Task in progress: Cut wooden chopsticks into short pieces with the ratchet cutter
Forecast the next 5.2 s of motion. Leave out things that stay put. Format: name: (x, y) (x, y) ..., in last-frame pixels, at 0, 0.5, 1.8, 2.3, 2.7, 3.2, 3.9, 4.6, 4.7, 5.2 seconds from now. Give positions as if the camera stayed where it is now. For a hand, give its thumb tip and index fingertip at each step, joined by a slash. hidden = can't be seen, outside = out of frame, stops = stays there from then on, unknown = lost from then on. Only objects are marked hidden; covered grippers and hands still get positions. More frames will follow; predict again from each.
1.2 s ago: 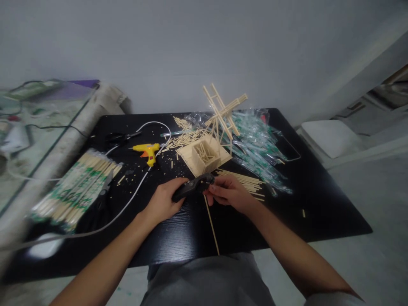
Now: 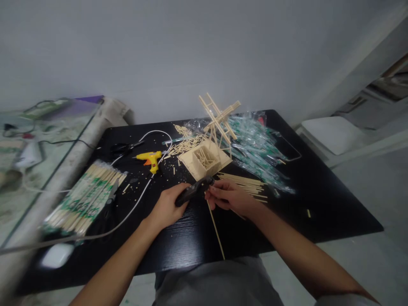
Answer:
black ratchet cutter: (194, 190) (195, 188) (196, 188) (196, 190) (196, 190) (188, 179) (179, 175) (162, 167) (160, 166) (166, 167)
wooden chopstick: (227, 203) (227, 202) (227, 201) (227, 202) (227, 203) (224, 201) (179, 206) (192, 196) (191, 197) (192, 200)
left hand: (186, 197)/(194, 190) (188, 196)/(192, 194) (189, 196)/(194, 191) (189, 197)/(195, 188) (187, 198)/(193, 194) (193, 192)/(191, 196) (191, 188)/(189, 194) (178, 178)/(180, 182) (180, 178)/(178, 183) (184, 178)/(176, 187)
right hand: (208, 188)/(205, 199) (208, 186)/(206, 197) (207, 187)/(210, 192) (208, 188)/(211, 197) (208, 187)/(208, 196) (208, 185)/(204, 188) (207, 184)/(216, 184) (209, 217)/(217, 221) (206, 221)/(213, 221) (213, 221)/(210, 213)

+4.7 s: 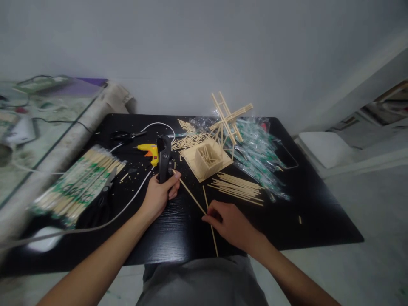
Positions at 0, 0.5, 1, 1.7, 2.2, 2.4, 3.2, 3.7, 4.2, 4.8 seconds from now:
black ratchet cutter: (164, 159) (169, 160) (175, 164) (180, 166) (180, 166) (178, 167) (179, 165) (177, 164) (176, 165) (191, 175)
wooden chopstick: (191, 193) (190, 196) (187, 207) (188, 212) stops
wooden chopstick: (210, 221) (210, 221) (210, 221) (210, 221) (210, 221) (210, 221) (210, 221) (210, 221) (212, 199) hidden
left hand: (183, 173)/(179, 178) (186, 173)/(176, 182) (183, 177)/(179, 177) (184, 180)/(181, 177) (183, 180)/(180, 176) (182, 179)/(179, 176) (183, 179)/(180, 176) (184, 178)/(181, 175) (181, 177)/(181, 175) (186, 186)/(187, 177)
right hand: (203, 218)/(210, 219) (208, 218)/(207, 211) (213, 216)/(210, 208) (223, 212)/(220, 208) (225, 218)/(221, 217) (225, 219)/(220, 218) (228, 213)/(233, 218) (211, 199)/(211, 193) (213, 196)/(204, 195) (208, 174)/(200, 172)

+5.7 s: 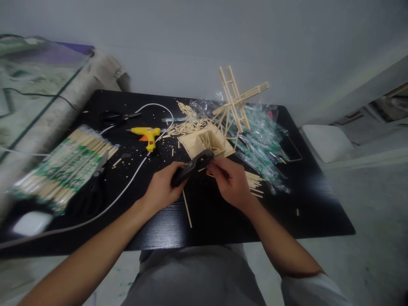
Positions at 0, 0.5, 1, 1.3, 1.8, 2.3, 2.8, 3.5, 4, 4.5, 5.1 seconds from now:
left hand: (185, 177)/(187, 168) (186, 177)/(187, 168) (185, 178)/(187, 167) (184, 178)/(187, 170) (181, 180)/(184, 175) (181, 180)/(186, 172) (181, 181)/(185, 176) (179, 182)/(186, 175) (181, 180)/(186, 177) (180, 180)/(182, 180) (182, 180)/(186, 178)
right hand: (211, 164)/(204, 168) (210, 165)/(203, 168) (210, 165)/(203, 170) (210, 165)/(203, 171) (209, 165)/(204, 173) (205, 166)/(206, 176) (206, 167)/(207, 179) (208, 170)/(206, 179) (208, 171)/(204, 179) (207, 170)/(203, 179) (209, 172)/(205, 182)

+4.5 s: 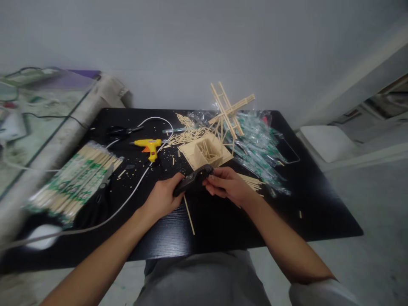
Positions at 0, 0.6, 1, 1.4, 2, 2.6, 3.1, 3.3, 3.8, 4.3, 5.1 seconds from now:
black ratchet cutter: (193, 178) (193, 180) (192, 178) (193, 177) (193, 177) (191, 175) (186, 171) (186, 169) (179, 164) (158, 152) (163, 153)
wooden chopstick: hidden (223, 193) (226, 195) (225, 195) (225, 190) (217, 185) (220, 189) (222, 192) (219, 205) (209, 210) (210, 213)
left hand: (181, 188)/(183, 188) (183, 188)/(187, 185) (183, 188)/(184, 189) (184, 187)/(184, 189) (185, 187)/(187, 185) (188, 184)/(186, 186) (189, 182)/(184, 186) (188, 181)/(184, 187) (187, 177)/(182, 184) (175, 165)/(172, 172) (176, 166)/(177, 172)
right hand: (206, 176)/(203, 185) (207, 178)/(204, 188) (207, 174)/(205, 185) (206, 173)/(205, 182) (205, 176)/(209, 179) (203, 178)/(209, 179) (205, 172)/(203, 177) (206, 172)/(200, 168) (202, 175)/(199, 170) (191, 187)/(190, 181) (188, 186)/(189, 183)

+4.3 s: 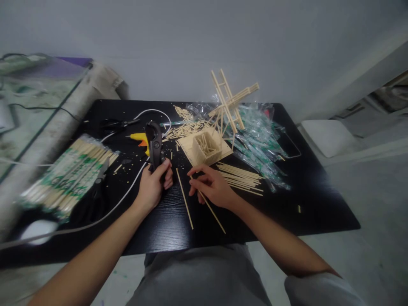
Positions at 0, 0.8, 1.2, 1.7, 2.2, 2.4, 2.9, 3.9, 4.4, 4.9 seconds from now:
black ratchet cutter: (154, 146) (160, 147) (166, 149) (163, 152) (154, 148) (164, 152) (165, 154) (191, 171) stops
wooden chopstick: (208, 205) (208, 208) (204, 210) (202, 209) (204, 210) (196, 213) (197, 213) hidden hidden hidden
left hand: (173, 159)/(170, 167) (173, 160)/(174, 166) (177, 163)/(177, 169) (178, 167)/(174, 169) (173, 163)/(169, 165) (179, 167)/(174, 169) (181, 169)/(176, 171) (180, 180)/(184, 167) (180, 181)/(183, 169) (180, 180)/(182, 172)
right hand: (189, 182)/(188, 176) (187, 181)/(187, 178) (186, 182)/(189, 177) (186, 181)/(192, 177) (185, 183)/(191, 179) (185, 183)/(193, 178) (183, 185)/(189, 181) (202, 168)/(203, 174) stops

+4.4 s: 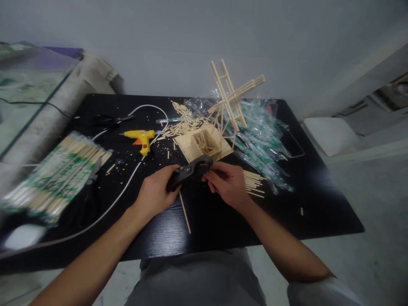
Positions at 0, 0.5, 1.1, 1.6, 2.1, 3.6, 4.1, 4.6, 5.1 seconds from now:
black ratchet cutter: (190, 172) (189, 172) (190, 171) (190, 171) (190, 171) (157, 154) (138, 145) (147, 147) (157, 142)
wooden chopstick: hidden hidden hidden hidden hidden (205, 176) (184, 188) (186, 196) (187, 188)
left hand: (177, 182)/(180, 169) (177, 181)/(180, 172) (178, 181)/(180, 170) (178, 181)/(181, 170) (178, 181)/(180, 169) (178, 177)/(177, 174) (167, 161)/(164, 166) (171, 163)/(169, 171) (179, 164)/(173, 167)
right hand: (202, 168)/(202, 177) (201, 169)/(202, 177) (202, 167)/(203, 179) (201, 168)/(203, 178) (199, 170)/(202, 175) (230, 172)/(239, 176) (230, 182)/(229, 180) (235, 176)/(231, 177) (204, 190)/(199, 189)

